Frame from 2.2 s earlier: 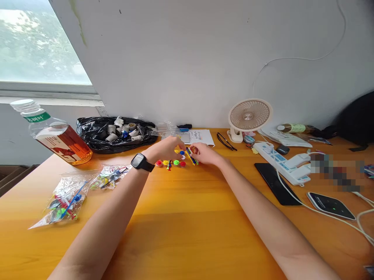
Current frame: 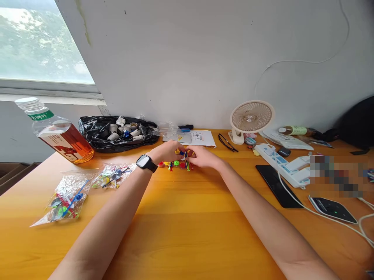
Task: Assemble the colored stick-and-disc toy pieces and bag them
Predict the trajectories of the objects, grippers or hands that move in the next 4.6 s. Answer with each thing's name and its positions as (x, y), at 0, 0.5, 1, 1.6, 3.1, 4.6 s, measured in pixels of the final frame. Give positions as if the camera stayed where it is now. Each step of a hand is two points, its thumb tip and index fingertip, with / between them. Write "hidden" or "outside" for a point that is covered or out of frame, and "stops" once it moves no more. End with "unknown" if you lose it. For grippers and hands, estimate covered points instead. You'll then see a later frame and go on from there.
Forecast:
clear plastic bag: (113, 177) (113, 177) (115, 176) (174, 202) (189, 197) (156, 152)
red toy stick: hidden hidden hidden hidden (193, 191) (196, 206)
left hand: (182, 156)/(186, 154) (177, 138)/(178, 134) (120, 166)/(109, 166) (170, 192)/(162, 197) (177, 190)/(171, 186) (158, 154)/(145, 137)
right hand: (186, 159)/(183, 155) (183, 166)/(184, 155) (198, 158)/(196, 151) (185, 208)/(181, 185) (211, 170)/(205, 179) (190, 214)/(184, 203)

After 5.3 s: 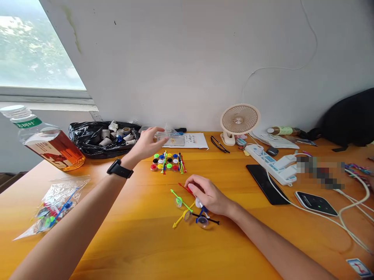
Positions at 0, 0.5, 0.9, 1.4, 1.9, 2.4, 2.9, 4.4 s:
red toy stick: (186, 188) (194, 179) (208, 163) (198, 136) (197, 137) (194, 146) (196, 152) hidden
white toy stick: (199, 204) (199, 204) (199, 204) (199, 204) (199, 204) (199, 204) (199, 204) (199, 158)
red suction disc: (191, 189) (197, 180) (209, 165) (200, 136) (196, 139) (191, 146) (191, 147) (186, 156)
white suction disc: (199, 203) (199, 203) (199, 203) (199, 203) (199, 203) (199, 203) (199, 203) (198, 157)
left hand: (168, 138)/(166, 132) (179, 159)/(186, 162) (185, 167)/(186, 170) (201, 140)/(201, 132) (195, 141)/(199, 138) (194, 149)/(199, 146) (195, 150)/(199, 150) (189, 147)/(192, 148)
right hand: (188, 185)/(188, 191) (196, 173)/(195, 183) (213, 156)/(209, 164) (199, 123)/(195, 134) (194, 135)/(197, 133) (194, 146)/(191, 144) (195, 148)/(196, 149) (198, 158)/(196, 157)

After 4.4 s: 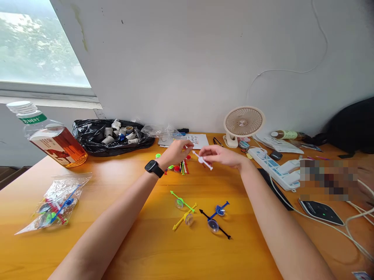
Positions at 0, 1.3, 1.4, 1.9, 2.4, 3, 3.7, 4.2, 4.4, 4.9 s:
white toy stick: (202, 160) (205, 159) (204, 160) (211, 159) (211, 164) stops
green toy stick: (183, 201) (183, 201) (183, 201) (183, 201) (183, 201) (184, 179) (198, 142) (200, 144) (206, 145) (209, 159)
white suction disc: (201, 159) (200, 155) (200, 154) (196, 164) (190, 162) stops
green suction disc: (180, 203) (180, 203) (180, 203) (180, 203) (180, 203) (188, 183) (197, 145) (198, 147) (195, 149) (201, 177)
left hand: (192, 148)/(195, 149) (197, 159)/(199, 157) (197, 160)/(202, 158) (197, 167)/(197, 165) (189, 165)/(192, 161) (188, 151)/(189, 149) (200, 147)/(198, 146) (198, 153)/(199, 149) (198, 155)/(201, 151) (200, 181)/(204, 179)
right hand: (201, 160)/(199, 159) (198, 156)/(199, 155) (197, 157)/(199, 155) (207, 158)/(205, 155) (195, 195)/(195, 193) (188, 187)/(191, 181) (196, 150)/(196, 144) (197, 150)/(198, 147) (201, 149)/(201, 148) (209, 157)/(209, 156)

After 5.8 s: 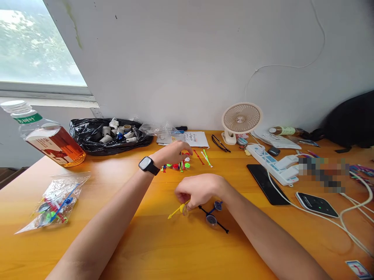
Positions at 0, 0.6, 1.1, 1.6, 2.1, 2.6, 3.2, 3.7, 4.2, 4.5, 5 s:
yellow toy stick: (178, 210) (194, 139) (198, 142) (207, 159) (209, 162) hidden hidden hidden (206, 157) (210, 159) (210, 159)
blue toy stick: (217, 206) (217, 206) (217, 206) (217, 206) (217, 206) (217, 206) (217, 206) (217, 206) (217, 206) (218, 191) (197, 139)
yellow suction disc: (184, 209) (194, 143) (194, 145) (199, 163) (192, 155) (191, 155) hidden hidden (190, 154) stops
blue suction disc: (219, 206) (219, 206) (219, 206) (219, 206) (219, 206) (219, 206) (219, 206) (219, 206) (219, 206) (215, 191) (196, 140)
left hand: (188, 155)/(194, 156) (197, 142)/(195, 139) (198, 149)/(197, 146) (200, 166)/(200, 164) (195, 155)/(199, 154) (185, 153)/(190, 155) (187, 156)/(188, 156) (189, 166)/(188, 161) (218, 188)/(220, 180) (216, 195)/(218, 199) (197, 143)/(200, 139)
right hand: (190, 211)/(187, 202) (190, 147)/(193, 142) (195, 147)/(197, 143) (204, 154)/(204, 154) (203, 157)/(200, 157) (194, 159)/(194, 160) (195, 163)/(190, 161) (196, 154)/(194, 155) (201, 146)/(200, 149) (206, 141)/(205, 143) (197, 141)/(196, 137)

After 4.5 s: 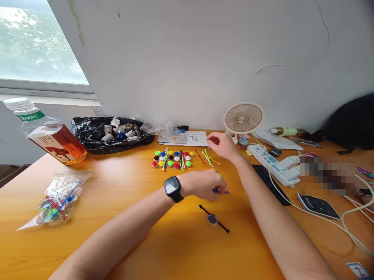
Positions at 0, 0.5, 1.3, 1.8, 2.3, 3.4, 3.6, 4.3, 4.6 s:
blue toy stick: (220, 191) (200, 138) (207, 156) (209, 157) (209, 157) (209, 157) (209, 157) (209, 157) hidden
black toy stick: (214, 219) (214, 219) (214, 219) (219, 222) (202, 136) (200, 139) (200, 139) (207, 154) hidden
blue suction disc: (216, 191) (198, 140) (199, 161) (197, 157) (197, 157) (197, 157) (197, 157) hidden hidden
black suction disc: (212, 220) (212, 220) (212, 220) (213, 219) (200, 138) (198, 143) (198, 143) (201, 168) (195, 163)
left hand: (217, 195)/(220, 199) (199, 143)/(202, 139) (198, 166)/(198, 166) (220, 224)/(222, 211) (202, 139)/(201, 134) (203, 144)/(198, 141) (203, 145)/(198, 143) (202, 171)/(205, 170) (200, 168)/(202, 166)
right hand: (208, 141)/(207, 143) (199, 140)/(197, 136) (206, 151)/(203, 148) (208, 149)/(205, 148) (204, 137)/(197, 135) (197, 144)/(199, 141) (197, 145)/(199, 143) (205, 151)/(207, 149) (204, 157)/(203, 153)

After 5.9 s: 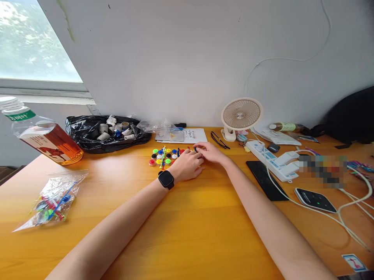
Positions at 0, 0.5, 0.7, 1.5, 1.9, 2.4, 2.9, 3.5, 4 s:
clear plastic bag: (55, 200) (55, 200) (55, 200) (55, 200) (55, 200) (55, 200) (71, 206) (191, 179) (204, 152)
bunch of colored sticks: (178, 152) (178, 152) (178, 152) (177, 162) hidden hidden hidden hidden hidden
green suction disc: (184, 161) (184, 161) (184, 161) (184, 161) (178, 162) (175, 162) hidden hidden hidden
left hand: (204, 167)/(200, 165) (201, 166)/(199, 165) (201, 165)/(199, 166) (179, 150)/(179, 144) (177, 158)/(177, 149) (152, 163)/(153, 148) (67, 217)/(69, 193) (190, 179)/(197, 170) (208, 126)/(207, 133)
right hand: (197, 149)/(191, 148) (197, 151)/(188, 149) (196, 151)/(188, 150) (187, 148)/(183, 144) (178, 157)/(176, 148) (176, 153)/(173, 142) (175, 174)/(168, 164) (207, 178)/(200, 167) (214, 162)/(209, 161)

